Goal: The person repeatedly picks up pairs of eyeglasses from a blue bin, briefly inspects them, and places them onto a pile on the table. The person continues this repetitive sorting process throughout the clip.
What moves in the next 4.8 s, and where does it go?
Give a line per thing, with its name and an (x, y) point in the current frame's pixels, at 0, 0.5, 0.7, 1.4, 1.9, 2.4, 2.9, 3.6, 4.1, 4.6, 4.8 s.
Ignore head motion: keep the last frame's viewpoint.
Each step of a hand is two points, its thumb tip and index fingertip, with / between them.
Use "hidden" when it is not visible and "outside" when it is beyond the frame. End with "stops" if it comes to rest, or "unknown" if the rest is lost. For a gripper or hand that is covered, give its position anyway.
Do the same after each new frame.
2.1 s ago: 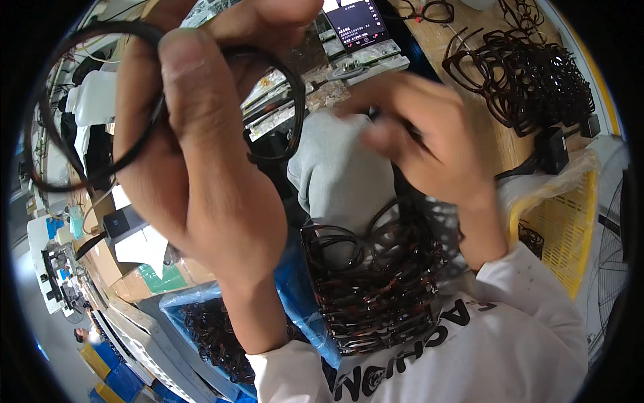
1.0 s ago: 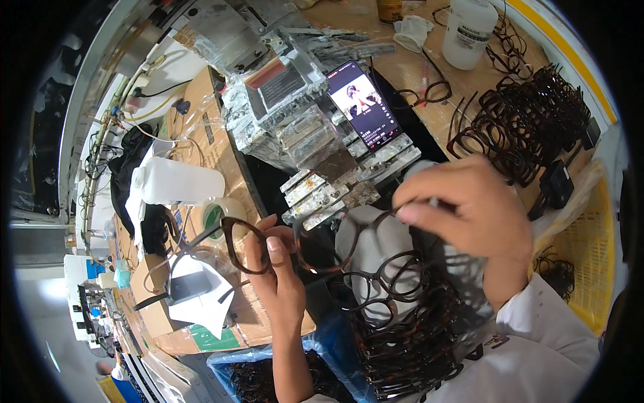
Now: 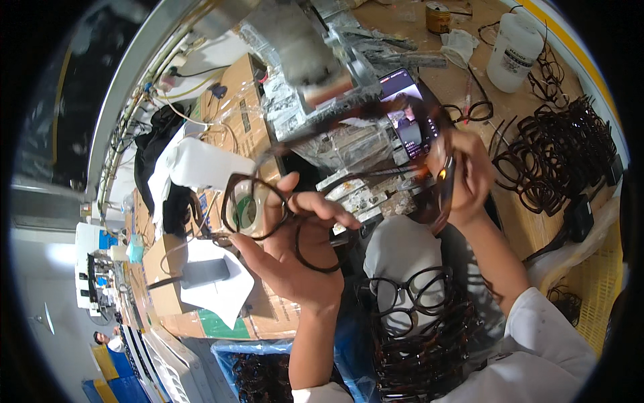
brown eyeglass frame: (284, 220) (290, 214) (264, 210) (279, 217) (308, 240) (308, 224) (306, 220) (274, 231) (310, 239) (306, 233) (280, 247)
brown eyeglass frame: (413, 136) (296, 218) (268, 214) (283, 220) hidden hidden hidden hidden hidden hidden hidden
brown eyeglass frame: (408, 289) (405, 290) (408, 271) (351, 67) (320, 248) (319, 231) (314, 225) hidden hidden hidden hidden
brown eyeglass frame: hidden hidden (423, 308) (423, 308) (423, 308) (429, 302) (524, 79) (396, 178) (326, 249) (326, 243) (294, 256)
brown eyeglass frame: hidden hidden hidden hidden hidden hidden hidden (427, 305) (427, 305) (499, 48) (341, 69)
left hand: (226, 243)/(298, 174) (311, 193)/(298, 162) (273, 194)/(264, 169) (224, 237)/(287, 177) (346, 220)/(307, 178) (338, 214)/(317, 190) (339, 212)/(319, 192) (218, 257)/(288, 184) (365, 226)/(311, 185) (349, 227)/(310, 196) (300, 236)/(276, 205)
right hand: (438, 147)/(427, 136) (431, 278)/(440, 260) (460, 250)/(462, 242) (411, 116)/(399, 115) (437, 255)/(435, 238) (473, 298)/(481, 281) (531, 125)/(507, 134) (436, 152)/(419, 150) (458, 290)/(458, 272) (489, 140)/(473, 139) (387, 100)/(378, 111)

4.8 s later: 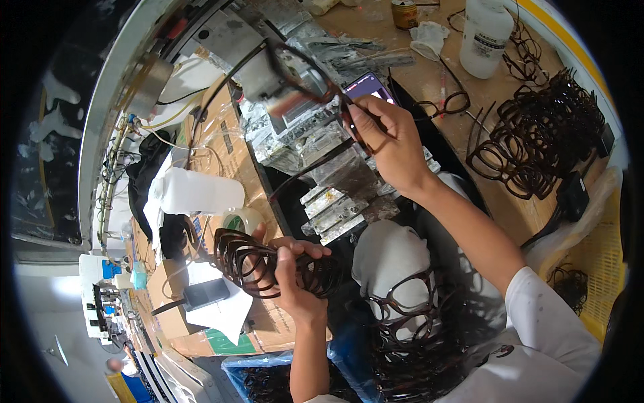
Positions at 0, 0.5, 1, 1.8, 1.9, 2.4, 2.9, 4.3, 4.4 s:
brown eyeglass frame: (267, 265) (264, 259) (240, 316) outside outside outside outside hidden hidden
brown eyeglass frame: (302, 86) (371, 246) (342, 304) outside outside hidden hidden hidden hidden
left hand: (283, 253)/(260, 225) (208, 279)/(272, 213) (209, 366)/(253, 251) outside outside outside outside (439, 345)/(390, 346) (437, 345)/(390, 343)
right hand: (351, 109)/(345, 121) (414, 188)/(405, 181) (417, 264)/(405, 258) (418, 229)/(411, 199) (422, 233)/(414, 202) (425, 237)/(431, 222) (415, 258)/(418, 249) (421, 240)/(423, 233) (419, 246)/(422, 237)

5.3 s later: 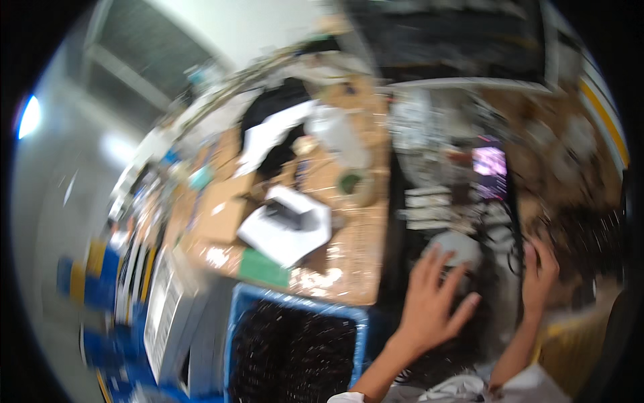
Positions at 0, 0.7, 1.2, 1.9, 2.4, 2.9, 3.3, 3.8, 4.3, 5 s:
brown eyeglass frame: (503, 247) (473, 124) (470, 122) (425, 181) (403, 191) (383, 199) (398, 194) (440, 188) (412, 185) (387, 193)
brown eyeglass frame: hidden hidden hidden (444, 297) (476, 249) (479, 125) (471, 132) (436, 206) (412, 198) (378, 204)
brown eyeglass frame: hidden hidden hidden hidden hidden hidden hidden (474, 276) (495, 233) (484, 125)
left hand: (471, 295)/(463, 262) (448, 271)/(441, 265) (426, 210)/(422, 210) (426, 181)/(426, 162) (409, 198)/(409, 185) (391, 198)/(383, 180) (377, 191)/(394, 172) (464, 211)/(443, 172) (426, 195)/(419, 175) (371, 187)/(378, 168)
right hand: (530, 246)/(530, 240) (485, 154)/(476, 157) (486, 149)/(477, 156) (479, 269)/(484, 262) (497, 242)/(501, 237) (488, 150)/(478, 146) (485, 155)/(479, 149) (478, 231)/(481, 224) (512, 226)/(512, 220) (487, 150)/(478, 150)

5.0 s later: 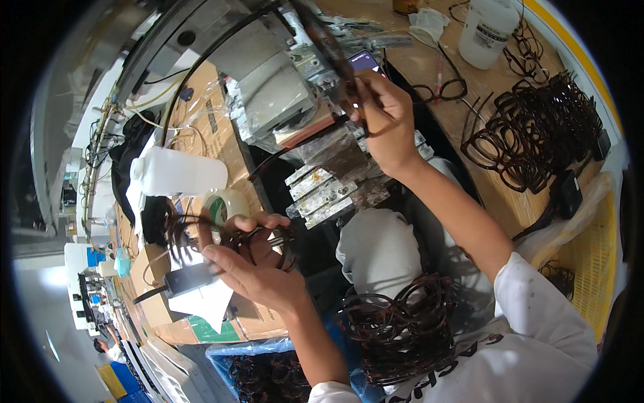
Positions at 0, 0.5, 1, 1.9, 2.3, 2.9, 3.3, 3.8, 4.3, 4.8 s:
brown eyeglass frame: (231, 242) (266, 236) (253, 209) (243, 247) (268, 239) (283, 233) (268, 245) (259, 273) outside outside
brown eyeglass frame: (317, 55) (283, 258) (263, 215) (252, 257) hidden hidden hidden hidden hidden hidden
brown eyeglass frame: hidden (395, 310) (459, 186) (363, 203) (286, 257) (296, 241) (281, 253) hidden hidden hidden
brown eyeglass frame: hidden hidden (397, 307) (397, 307) (397, 307) (321, 35) (301, 62) (376, 289) (330, 392) outside
left hand: (201, 260)/(208, 211) (312, 222)/(250, 180) (269, 198)/(244, 187) (188, 294)/(228, 208) (315, 227)/(253, 193) (308, 224)/(302, 212) (248, 242)/(270, 224) (190, 313)/(250, 218) outside/(244, 360) outside
right hand: (351, 85)/(338, 91) (386, 238)/(391, 209) (505, 169)/(480, 146) (414, 157)/(395, 145) (409, 258)/(409, 224) (378, 84)/(368, 106) (348, 86)/(338, 93) (429, 213)/(429, 198) (412, 296)/(407, 302) (383, 371)/(336, 331)

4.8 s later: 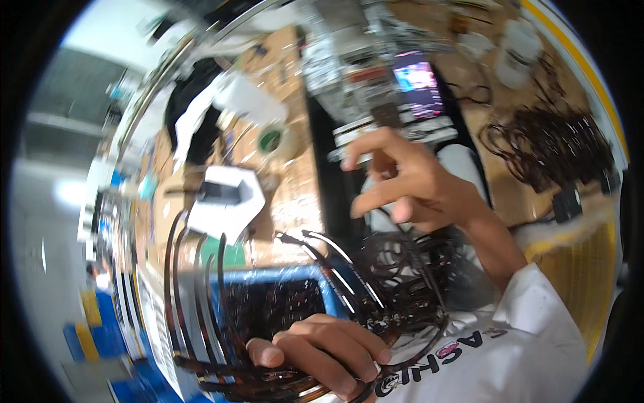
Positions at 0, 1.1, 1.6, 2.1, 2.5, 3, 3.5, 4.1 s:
brown eyeglass frame: (292, 353) (260, 391) (258, 386) (256, 382) (254, 383) (253, 386) hidden hidden
brown eyeglass frame: hidden hidden hidden hidden hidden hidden (408, 243) (407, 210)
left hand: (370, 400)/(251, 318) (244, 386)/(249, 387) (231, 388)/(244, 385) (232, 385)/(249, 376) (231, 392)/(250, 386) (232, 396)/(248, 392) (384, 350)/(353, 338) (369, 295)/(353, 267)
right hand: (400, 221)/(363, 205) (455, 154)/(442, 143) (459, 164)/(448, 159) (449, 187)/(441, 177) (448, 194)/(440, 186) (448, 198)/(442, 188) (442, 245)/(436, 216) (428, 193)/(426, 186)

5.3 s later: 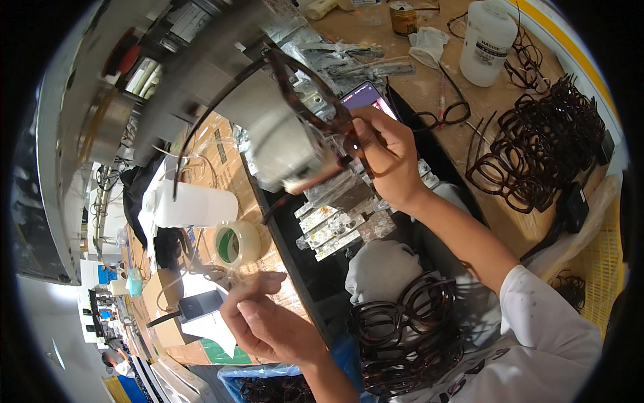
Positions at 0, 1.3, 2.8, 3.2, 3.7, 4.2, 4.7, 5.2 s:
brown eyeglass frame: (307, 106) (242, 272) (248, 266) (247, 268) (252, 270) (254, 273) (260, 274) (256, 267)
brown eyeglass frame: (401, 307) (303, 114) (257, 278) (253, 276) (259, 278) (260, 283) hidden hidden
brown eyeglass frame: hidden (403, 301) (403, 301) (399, 303) (320, 75) (352, 176) (275, 286) (270, 276)
left hand: (239, 311)/(253, 286) (237, 273)/(229, 245) (253, 265)/(232, 235) (242, 268)/(230, 239) (249, 273)/(239, 244) (210, 315)/(252, 232) (288, 270)/(244, 236) (282, 257)/(244, 237)
right hand: (350, 120)/(335, 126) (352, 124)/(337, 129) (436, 268)/(437, 253) (431, 273)/(435, 263) (378, 125)/(364, 130) (387, 171)/(376, 156) (431, 286)/(440, 270) (451, 285)/(453, 272)

